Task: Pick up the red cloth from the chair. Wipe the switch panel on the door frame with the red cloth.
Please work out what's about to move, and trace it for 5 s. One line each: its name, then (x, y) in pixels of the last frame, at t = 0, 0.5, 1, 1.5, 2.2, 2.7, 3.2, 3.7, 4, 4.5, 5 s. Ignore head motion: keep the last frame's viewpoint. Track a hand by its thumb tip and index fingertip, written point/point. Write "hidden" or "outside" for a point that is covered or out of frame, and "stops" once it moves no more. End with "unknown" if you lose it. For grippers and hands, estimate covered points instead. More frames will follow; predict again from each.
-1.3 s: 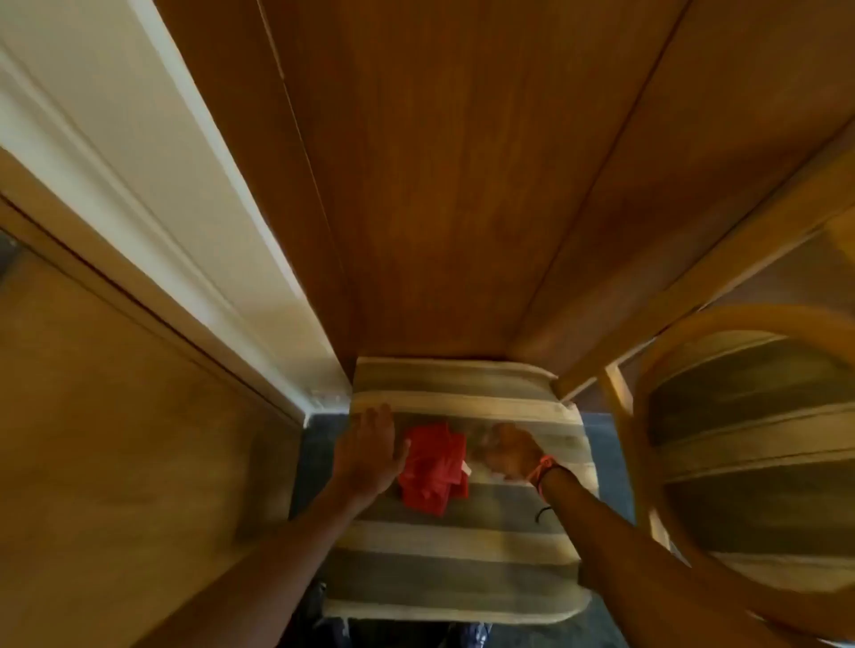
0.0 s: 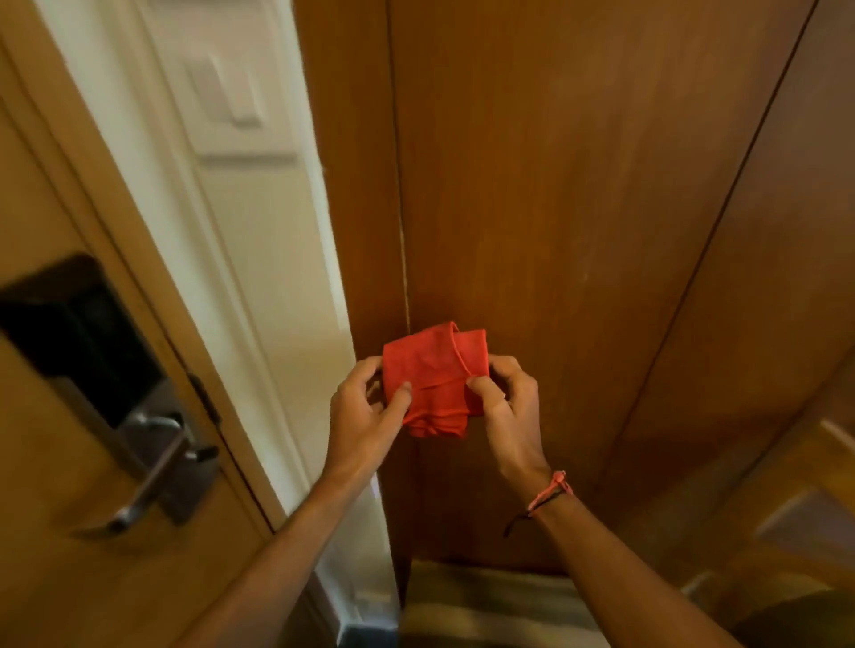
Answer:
red cloth: (436, 378) (201, 114) outside outside outside outside outside outside (179, 7) outside outside
left hand: (410, 379)/(402, 358) (182, 137)/(176, 105) (238, 39)/outside (252, 0)/outside outside (266, 1)/outside outside (217, 2)/outside (230, 28)/outside outside outside
right hand: (468, 372)/(458, 358) (274, 117)/(298, 101) outside outside stops

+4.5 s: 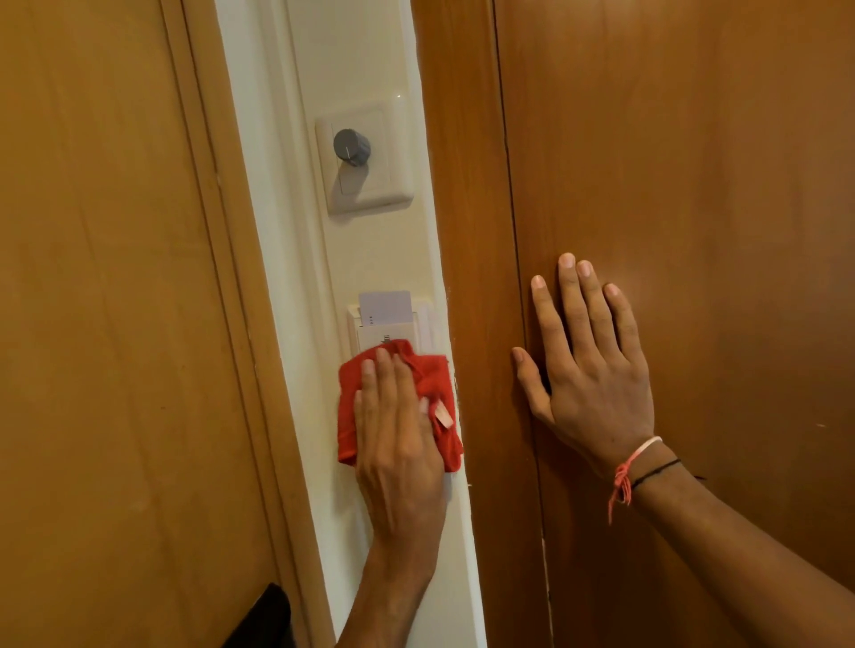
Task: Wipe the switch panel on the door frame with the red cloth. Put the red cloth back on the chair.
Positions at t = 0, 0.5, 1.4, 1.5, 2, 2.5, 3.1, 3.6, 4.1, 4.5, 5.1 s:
red cloth: (399, 404) (396, 396) (413, 409) (410, 400) (393, 402) (383, 426) (376, 418) (405, 404) (582, 389) (686, 469) outside
left hand: (425, 402)/(392, 365) (423, 390)/(389, 351) (453, 428)/(425, 369) (451, 407)/(422, 358) (365, 376)/(341, 337) (366, 396)/(342, 361) (426, 434)/(361, 398) (427, 439)/(391, 397) (616, 428)/(543, 345) (650, 445)/(626, 415) outside
right hand: (522, 341)/(551, 273) (521, 342)/(551, 272) (524, 342)/(553, 272) (523, 342)/(552, 272) (521, 342)/(551, 272) (521, 342)/(551, 273) (521, 344)/(550, 274) (504, 347)/(522, 294) (606, 320)/(611, 345) (721, 402)/(711, 411) outside

